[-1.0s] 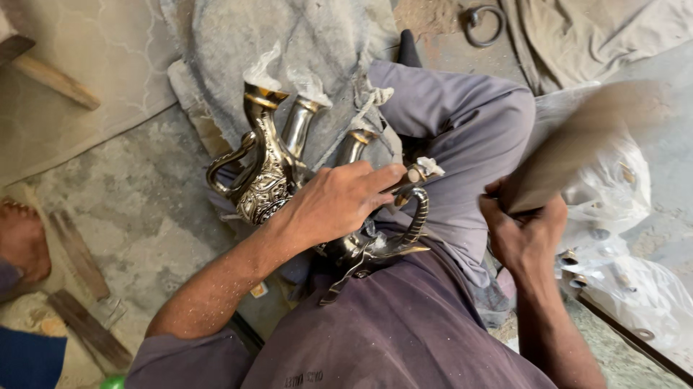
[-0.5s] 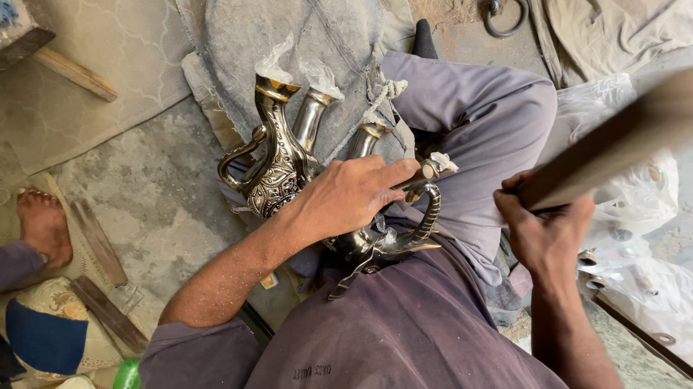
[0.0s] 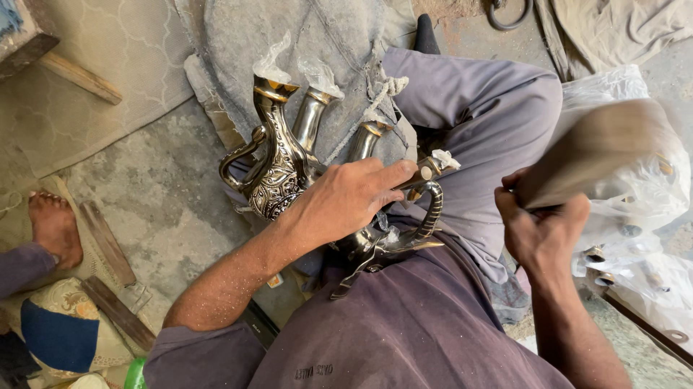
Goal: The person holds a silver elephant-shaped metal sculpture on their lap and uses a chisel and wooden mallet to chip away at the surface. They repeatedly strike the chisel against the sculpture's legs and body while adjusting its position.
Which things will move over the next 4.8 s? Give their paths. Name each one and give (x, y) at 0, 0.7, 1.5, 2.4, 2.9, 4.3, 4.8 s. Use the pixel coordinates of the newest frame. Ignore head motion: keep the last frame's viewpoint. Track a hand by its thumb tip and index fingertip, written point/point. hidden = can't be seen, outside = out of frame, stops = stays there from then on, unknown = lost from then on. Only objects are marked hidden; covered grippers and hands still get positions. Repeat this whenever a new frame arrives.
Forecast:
wooden block mallet: (579, 160) (529, 151) (523, 157) (566, 134) (478, 169) (493, 171) (582, 119)
small metal chisel: (414, 179) (412, 180) (410, 180) (407, 182) hidden (361, 158) (422, 143)
left hand: (403, 198)/(416, 163) (398, 198)/(413, 165) (398, 199)/(410, 167) (392, 202)/(407, 165) (391, 203)/(406, 164) (385, 179)/(376, 150) (415, 170)/(422, 132)
right hand: (510, 187)/(517, 179) (502, 188)/(518, 179) (504, 190)/(516, 178) (501, 192)/(504, 180) (508, 192)/(510, 174) (510, 202)/(525, 188) (515, 199)/(563, 160)

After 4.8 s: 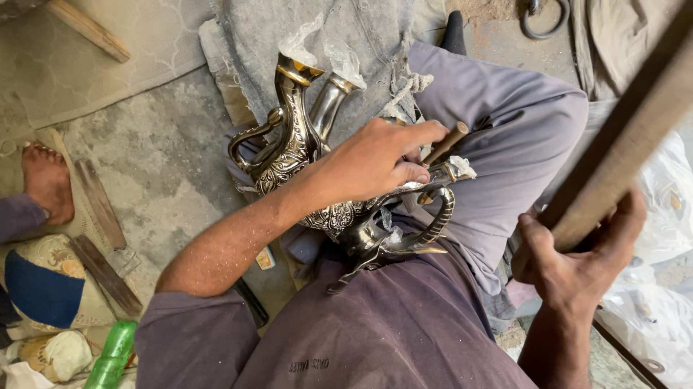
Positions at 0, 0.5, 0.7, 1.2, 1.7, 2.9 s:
wooden block mallet: (612, 146) (597, 121) (598, 164) (603, 153) (596, 151) (499, 148)
small metal chisel: (442, 148) (453, 160) (452, 162) (449, 163) stops
left hand: (430, 175)/(443, 137) (431, 181)/(455, 150) stops
right hand: (529, 218)/(584, 184) (513, 207)/(531, 189) (516, 204)/(535, 184) (516, 201)/(535, 182) (514, 201)/(526, 182) (515, 197)/(522, 178)

